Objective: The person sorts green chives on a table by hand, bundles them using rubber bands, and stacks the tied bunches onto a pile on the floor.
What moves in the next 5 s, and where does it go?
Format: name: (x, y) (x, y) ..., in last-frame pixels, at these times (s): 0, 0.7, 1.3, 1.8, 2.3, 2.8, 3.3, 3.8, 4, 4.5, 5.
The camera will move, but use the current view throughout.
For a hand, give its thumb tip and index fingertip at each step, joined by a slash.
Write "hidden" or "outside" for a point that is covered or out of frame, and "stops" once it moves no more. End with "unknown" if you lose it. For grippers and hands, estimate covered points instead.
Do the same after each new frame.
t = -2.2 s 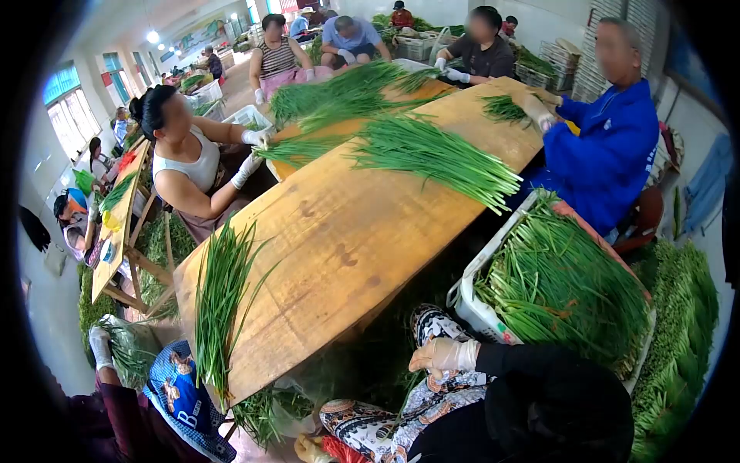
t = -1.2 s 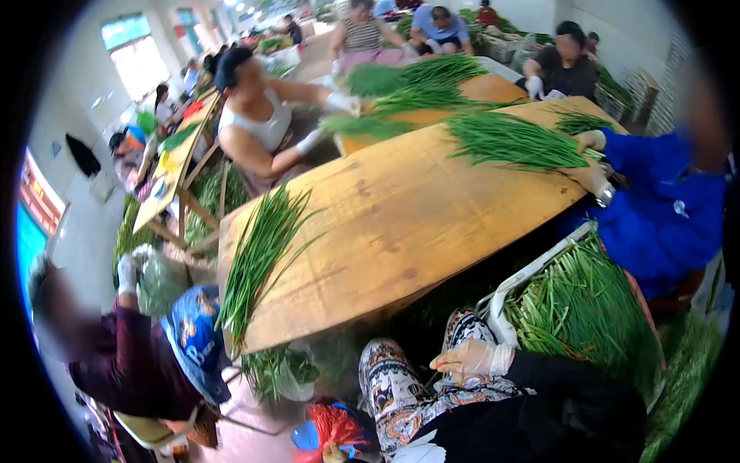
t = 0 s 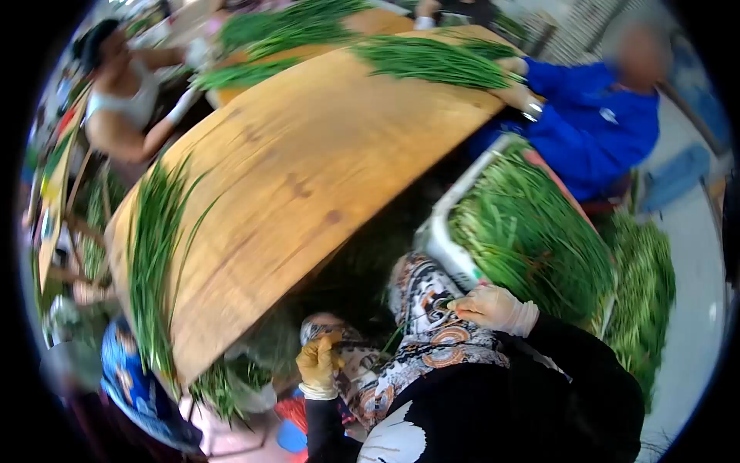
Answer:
bunch of green chives: hidden (529, 287) (520, 278) (542, 254) (563, 245) (576, 247) (656, 216) (616, 168) (576, 191) (613, 7) (330, 144)
left hand: (324, 341)/(334, 342) (490, 271)/(500, 193) (467, 273)/(472, 239) (531, 246)/(517, 221) (522, 204)/(523, 202) (548, 242)/(540, 158) (513, 242)/(523, 208) (593, 109)/(574, 159) (563, 135)/(531, 155) (478, 141)/(441, 137) (279, 177)/(267, 167)
right hand: (459, 317)/(453, 307) (495, 277)/(528, 231) (521, 302)/(558, 244) (515, 253)/(535, 203) (542, 247)/(557, 213) (562, 224)/(584, 177) (677, 188)/(682, 148) (568, 200)/(567, 132) (504, 226)/(499, 165) (607, 176)/(649, 124) (403, 217)/(355, 201)

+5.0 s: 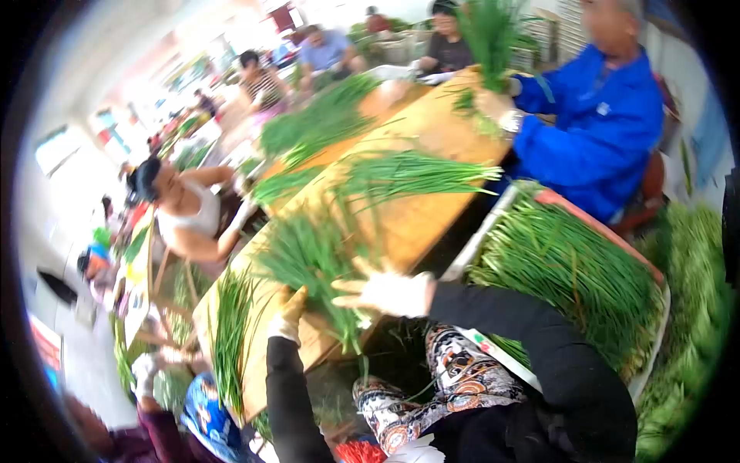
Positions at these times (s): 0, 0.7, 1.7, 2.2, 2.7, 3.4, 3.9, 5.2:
bunch of green chives: (318, 269) (307, 297) (234, 233) (339, 253) (475, 284) (486, 302) (476, 301) (467, 327)
left hand: (294, 296)/(288, 289) (298, 279)/(305, 281) (253, 263)/(214, 209) (379, 334)/(327, 294) (380, 372)/(385, 352) (374, 365)/(392, 341) (338, 376)/(351, 366) (409, 365)/(395, 334)
right hand: (367, 310)/(328, 309) (300, 309)/(306, 283) (246, 291)/(231, 257) (312, 233)/(307, 225) (551, 209)/(549, 214) (547, 226)/(540, 240) (547, 223)/(538, 237) (522, 262)/(509, 282)

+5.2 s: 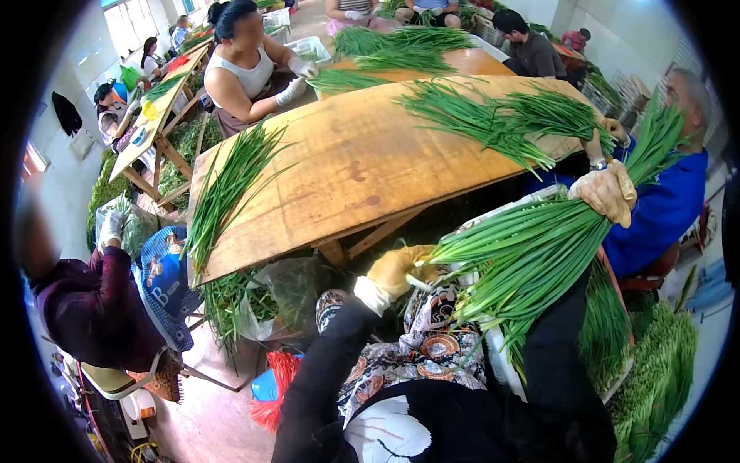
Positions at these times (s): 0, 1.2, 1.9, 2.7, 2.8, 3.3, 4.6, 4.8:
bunch of green chives: (555, 231) (510, 205) (522, 197) (539, 203) (532, 206) (519, 207) (510, 137) (485, 47)
left hand: (433, 275)/(435, 238) (419, 269)/(426, 246) (440, 280)/(445, 233) (360, 283)/(354, 263) (390, 279)/(373, 240) (436, 264)/(437, 244) (369, 259)/(317, 191) (441, 185)/(356, 52)
right hand: (621, 194)/(612, 199) (559, 148)/(551, 143) (577, 158)/(571, 155) (604, 166)/(599, 159) (591, 167)/(585, 159) (576, 168)/(571, 164) (534, 99)/(529, 100) (470, 16)/(470, 14)

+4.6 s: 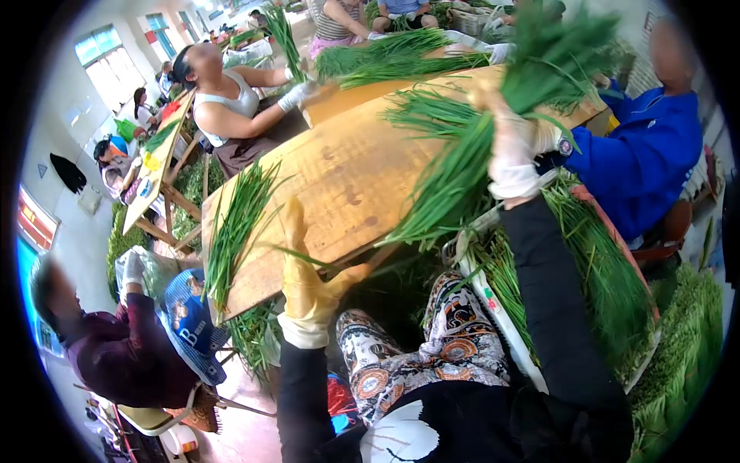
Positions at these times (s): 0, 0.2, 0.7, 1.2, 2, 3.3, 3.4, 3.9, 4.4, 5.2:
bunch of green chives: (486, 139) (427, 60) (299, 215) (307, 259) (309, 249) (276, 261) (279, 257) (292, 257) (256, 263) (282, 268)
left hand: (363, 282)/(306, 226) (409, 209)/(302, 101) (330, 240)/(300, 215) (255, 241)/(258, 219) (296, 247)/(301, 209) (251, 272)/(243, 249) (253, 275)/(245, 251) (253, 266)/(251, 253) (206, 281)/(201, 255) (245, 273)/(226, 238)
right hand: (503, 94)/(499, 95) (403, 33)/(405, 29) (294, 247)/(277, 201) (413, 304)/(411, 204) (392, 311)/(362, 278) (375, 234)/(407, 193) (371, 234)/(400, 198) (412, 215)/(411, 198) (421, 280)/(414, 263) (403, 224)/(392, 231)

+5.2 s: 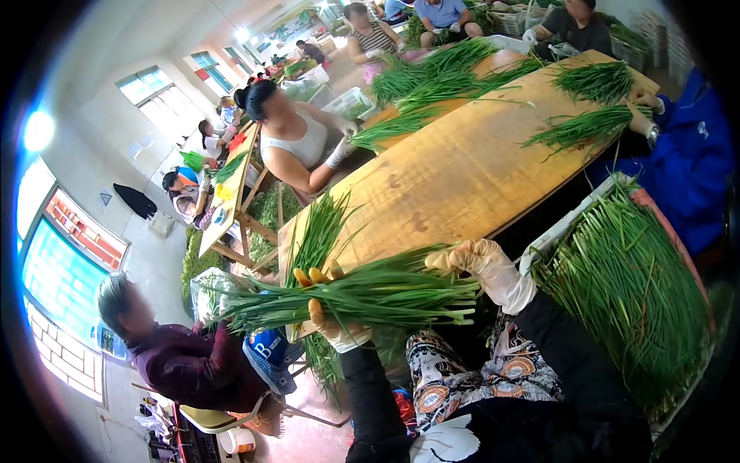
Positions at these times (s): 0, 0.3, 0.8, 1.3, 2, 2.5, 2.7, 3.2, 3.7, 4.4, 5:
bunch of green chives: (353, 299) (348, 302) (328, 308) (356, 302) (352, 302) (345, 309) (353, 310) (340, 317) (353, 307) (349, 306) (342, 306)
left hand: (319, 303)/(302, 274) (307, 305)/(300, 288) (274, 311)/(275, 296) (310, 302)/(309, 282) (313, 302)/(308, 281) (281, 319)/(284, 297) (287, 314)/(293, 292) (268, 319)/(272, 301) (298, 302)/(301, 285) (296, 302)/(297, 286) (278, 309)/(282, 290)
right hand: (456, 259)/(447, 265) (499, 238)/(500, 255) (496, 304)/(494, 291) (442, 253)/(443, 240) (442, 282)/(435, 278) (474, 293)/(465, 272) (435, 300)/(427, 290) (461, 310)/(444, 288) (434, 299)/(431, 289) (448, 278)/(444, 277) (439, 303)/(418, 284)

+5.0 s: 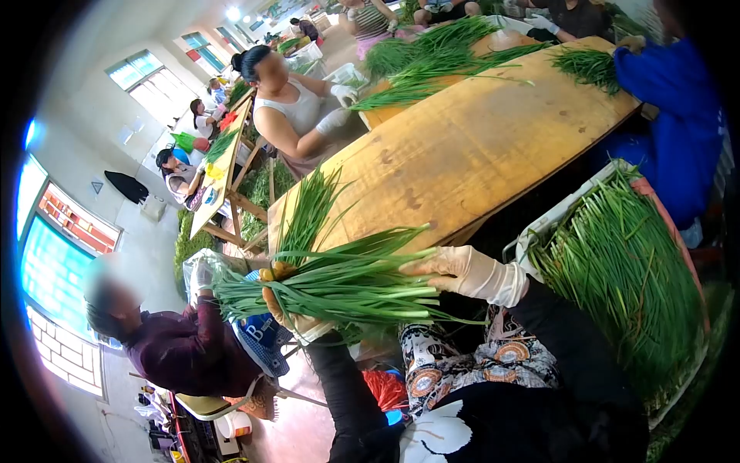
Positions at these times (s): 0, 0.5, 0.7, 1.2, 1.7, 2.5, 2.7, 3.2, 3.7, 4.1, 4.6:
bunch of green chives: (330, 287) (328, 292) (327, 298) (330, 307) (334, 307) (317, 306) (322, 285) (363, 145) (405, 176) (403, 176) (395, 189)
left hand: (264, 292)/(267, 272) (274, 300)/(275, 281) (286, 303)/(279, 287) (286, 313)/(280, 297) (281, 313)/(276, 298) (279, 297)/(281, 281) (301, 282)/(311, 258) (320, 129)/(331, 120) (398, 221)/(363, 214) (390, 233)/(385, 220) (393, 277)/(400, 261)
right hand: (431, 286)/(409, 265) (426, 277)/(417, 268) (423, 277)/(422, 260) (427, 283)/(419, 255) (442, 294)/(440, 286) (440, 331)/(450, 321) (452, 331)/(465, 300) (429, 220)/(420, 172) (451, 177)/(470, 150) (439, 200)/(449, 159) (430, 285)/(442, 275)

